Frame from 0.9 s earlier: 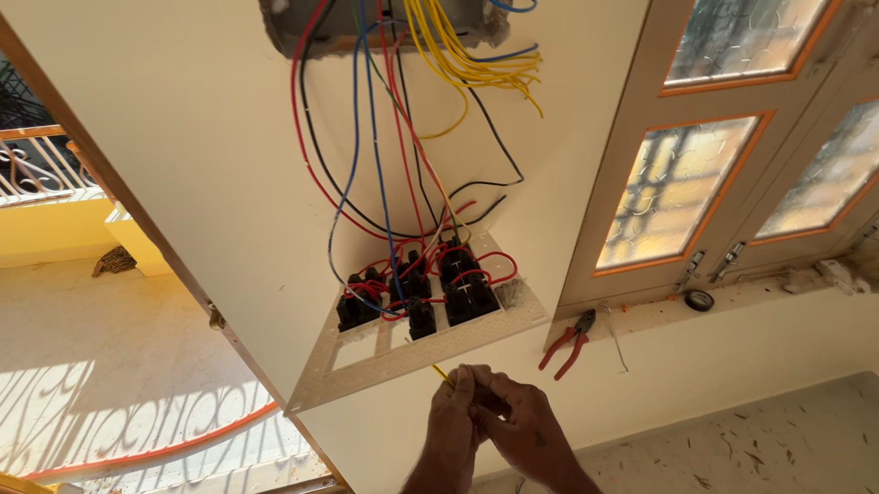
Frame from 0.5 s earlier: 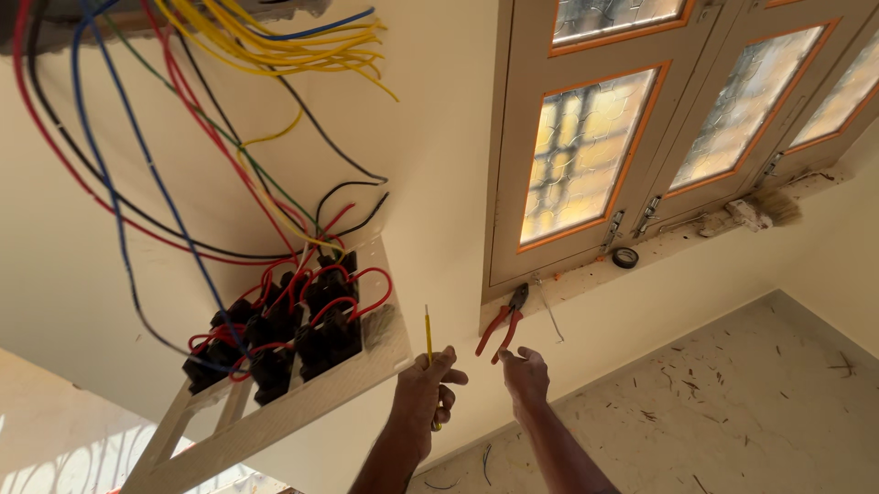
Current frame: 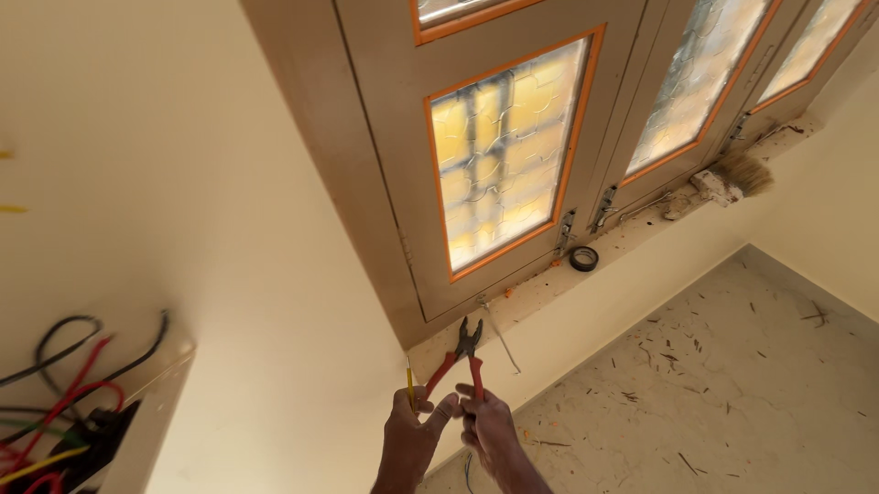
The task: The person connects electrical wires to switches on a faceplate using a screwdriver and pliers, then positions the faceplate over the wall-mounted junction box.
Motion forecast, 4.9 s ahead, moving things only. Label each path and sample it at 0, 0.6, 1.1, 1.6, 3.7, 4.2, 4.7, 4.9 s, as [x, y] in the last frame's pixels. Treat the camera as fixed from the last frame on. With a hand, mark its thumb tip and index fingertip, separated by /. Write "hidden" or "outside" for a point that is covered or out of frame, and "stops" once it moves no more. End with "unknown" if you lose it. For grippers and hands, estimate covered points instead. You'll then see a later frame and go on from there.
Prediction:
red-handled pliers: [463, 358] [461, 408] [450, 436] outside hidden hidden hidden hidden
black electrical tape roll: [584, 258] [584, 258] [571, 292] outside hidden hidden hidden hidden
left hand: [456, 397]/[423, 393] [476, 393]/[482, 406] [486, 422]/[483, 444] outside unknown
right hand: [465, 394]/[455, 387] [547, 298]/[558, 282] [551, 292]/[555, 296] outside unknown

